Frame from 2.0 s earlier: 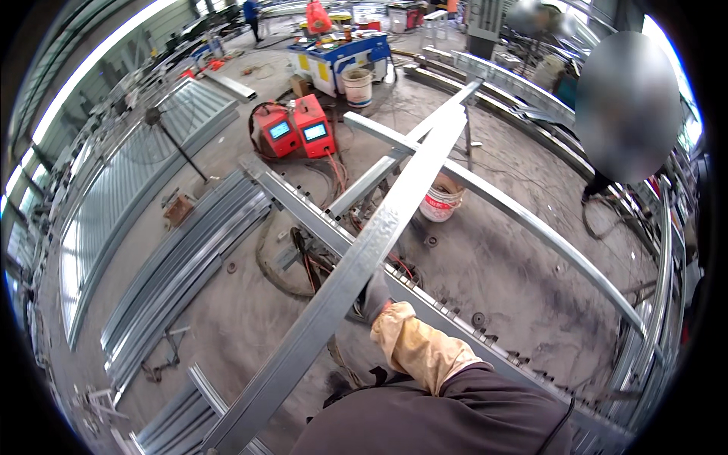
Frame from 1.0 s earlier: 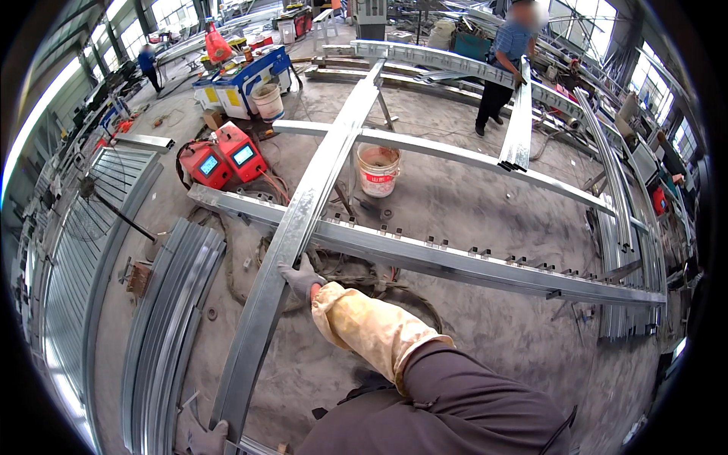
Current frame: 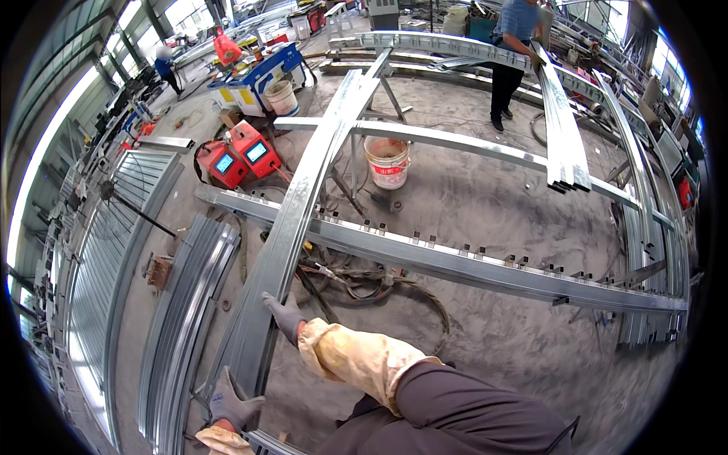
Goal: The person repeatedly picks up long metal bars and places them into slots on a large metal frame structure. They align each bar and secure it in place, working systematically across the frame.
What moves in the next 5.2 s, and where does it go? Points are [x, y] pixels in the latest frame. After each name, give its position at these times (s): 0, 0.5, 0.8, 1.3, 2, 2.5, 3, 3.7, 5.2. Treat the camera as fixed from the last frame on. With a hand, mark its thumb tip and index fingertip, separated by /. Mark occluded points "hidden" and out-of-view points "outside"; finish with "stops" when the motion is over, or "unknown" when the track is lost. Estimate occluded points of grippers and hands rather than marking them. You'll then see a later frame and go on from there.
long galvanized metal bar: [300, 201] [305, 205] [313, 206] [353, 223] [418, 222] [426, 230] [437, 236] [448, 230] [445, 217]
long galvanized metal bar: [290, 207] [282, 228] [282, 228] [307, 216] [356, 215] [359, 232] [361, 229] [362, 237] [392, 224]
left hand: [265, 403]/[222, 369] [288, 406]/[243, 370] [262, 374]/[227, 339] [265, 359]/[232, 326] [353, 380]/[307, 356] [373, 383]/[320, 362] [378, 384]/[329, 361] [459, 389]/[439, 386] [417, 363]/[381, 335]
right hand: [265, 294]/[276, 289] [287, 294]/[296, 289] [293, 293]/[299, 287] [351, 290]/[349, 285] [402, 288]/[403, 278] [414, 289]/[415, 277] [434, 293]/[436, 266] [439, 290]/[437, 266] [453, 312]/[448, 294]

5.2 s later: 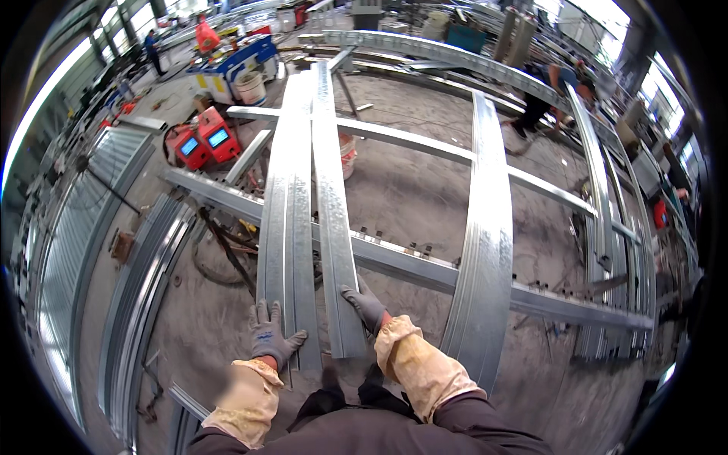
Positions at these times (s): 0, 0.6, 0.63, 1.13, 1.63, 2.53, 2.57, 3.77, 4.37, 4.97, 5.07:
long galvanized metal bar: [280, 199] [300, 200] [300, 200] [300, 200] [300, 200] hidden hidden hidden hidden hidden hidden
left hand: [303, 335]/[271, 303] [284, 330]/[273, 297] [286, 330]/[275, 296] [484, 393]/[498, 363] [575, 388]/[582, 370] [632, 350]/[634, 338] [633, 346]/[635, 334] [649, 335]/[652, 323] [620, 373]/[616, 372] [607, 371]/[602, 371] [608, 374]/[603, 373]
right hand: [341, 290]/[342, 274] [415, 409]/[418, 384] [424, 416]/[427, 390] [534, 446]/[539, 433] [538, 443]/[535, 443] [617, 402]/[614, 403] [622, 395]/[620, 396] [636, 371]/[630, 373] [618, 363]/[614, 365] [607, 349]/[612, 339] [606, 349]/[611, 338]

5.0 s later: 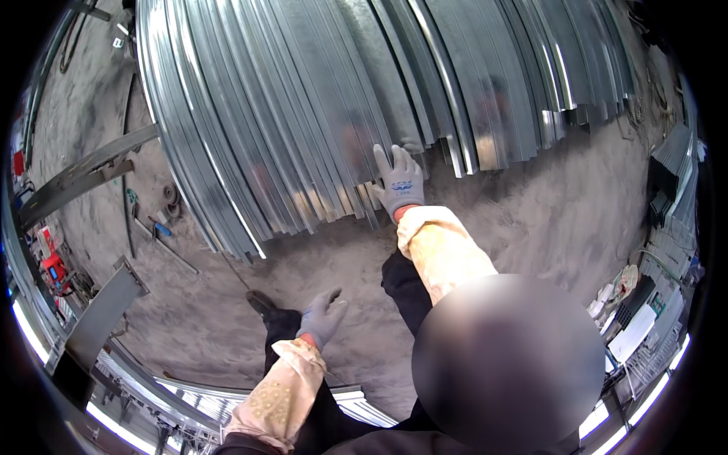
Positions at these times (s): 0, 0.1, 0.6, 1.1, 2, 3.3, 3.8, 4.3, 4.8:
long galvanized metal bar: hidden hidden [337, 92] [337, 92] [298, 25] [80, 131] hidden outside hidden
long galvanized metal bar: hidden hidden [354, 91] [354, 91] [320, 19] [57, 139] hidden hidden hidden
left hand: [344, 302]/[337, 290] [357, 308]/[350, 292] [336, 314]/[330, 302] [367, 147]/[361, 145] [356, 242]/[343, 226] outside/[241, 429] outside outside outside
right hand: [378, 183]/[383, 143] [380, 181]/[378, 141] [379, 178]/[377, 140] [378, 182]/[381, 141] [367, 224]/[391, 182] [258, 278]/[271, 267] [246, 353]/[181, 367] outside/[238, 452] unknown

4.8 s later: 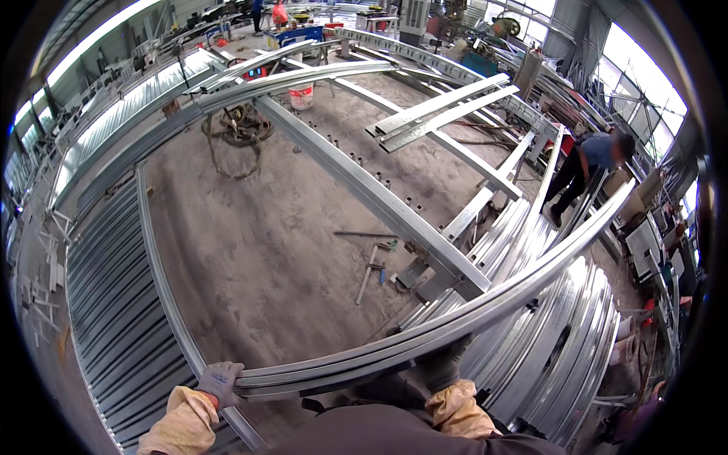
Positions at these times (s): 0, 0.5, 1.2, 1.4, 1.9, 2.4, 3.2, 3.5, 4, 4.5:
long galvanized metal bar: [475, 318] [399, 166] [328, 123] [322, 123] [314, 122] [314, 116] [340, 97] stops
long galvanized metal bar: [480, 328] [397, 154] [323, 105] [317, 106] [311, 104] [313, 95] [355, 98] [367, 91] [383, 95] [384, 100]
left hand: [248, 403]/[242, 369] [205, 313]/[196, 275] [171, 237]/[173, 218] [168, 227]/[170, 213] [182, 199]/[184, 180] unknown
right hand: [471, 335]/[443, 321] [371, 184]/[347, 180] [285, 138]/[276, 144] [282, 139]/[274, 144] [270, 136]/[270, 148] [264, 126]/[262, 144] [323, 109]/[318, 111] [355, 99]/[351, 104] [369, 108]/[370, 108] [377, 111]/[377, 112]

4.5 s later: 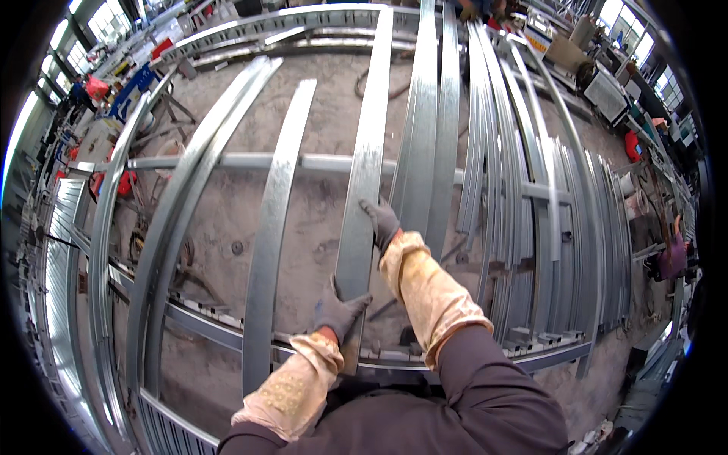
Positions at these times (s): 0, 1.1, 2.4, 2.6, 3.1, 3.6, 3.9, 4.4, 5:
long galvanized metal bar: [365, 176] [358, 236] [373, 155] stops
long galvanized metal bar: [423, 119] [423, 119] [441, 129] [472, 135] [542, 216] [580, 215] [583, 208] [581, 220] [551, 248]
left hand: [370, 298]/[333, 277] [355, 282]/[350, 276] [430, 237]/[421, 248] [462, 219]/[463, 228] [531, 317]/[528, 311] [569, 286]/[567, 282] [574, 279]/[571, 275] [572, 286]/[564, 288] [560, 277]/[553, 282]
right hand: [362, 201]/[357, 196] [350, 321]/[355, 319] [438, 207]/[445, 221] [479, 231]/[485, 236] [528, 361]/[522, 353] [566, 326]/[560, 325] [575, 315]/[571, 315] [569, 318]/[570, 315] [572, 353]/[574, 344]

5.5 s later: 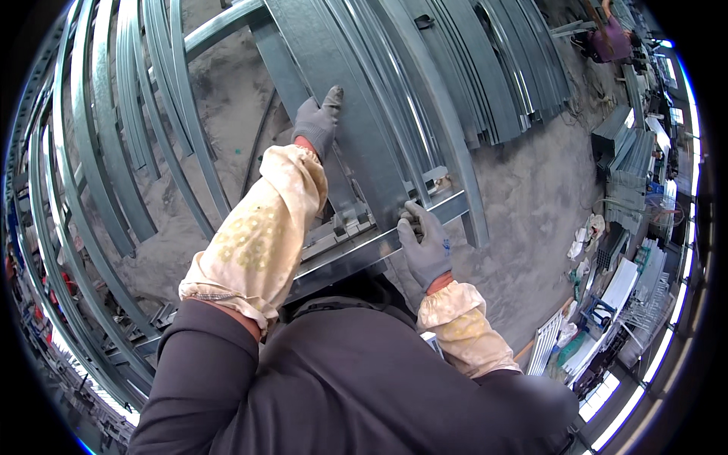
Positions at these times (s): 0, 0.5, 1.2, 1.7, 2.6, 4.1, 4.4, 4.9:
long galvanized metal bar: [328, 63] [309, 59] [276, 9] stops
long galvanized metal bar: [107, 114] [107, 114] [107, 114] [89, 100] [134, 74] [225, 44] [222, 72] [204, 49]
left hand: [337, 89]/[330, 110] [347, 97]/[316, 107] [136, 231]/[120, 228] [116, 209]/[119, 197] [199, 182]/[203, 167] [255, 122]/[258, 109] [204, 132]/[187, 104] [256, 174]/[250, 135]
right hand: [403, 225]/[410, 204] [396, 218]/[403, 199] [157, 212]/[176, 199] [114, 221]/[138, 201] [269, 308]/[282, 275] [309, 242]/[329, 217] [301, 240]/[313, 222] [299, 235]/[313, 216]

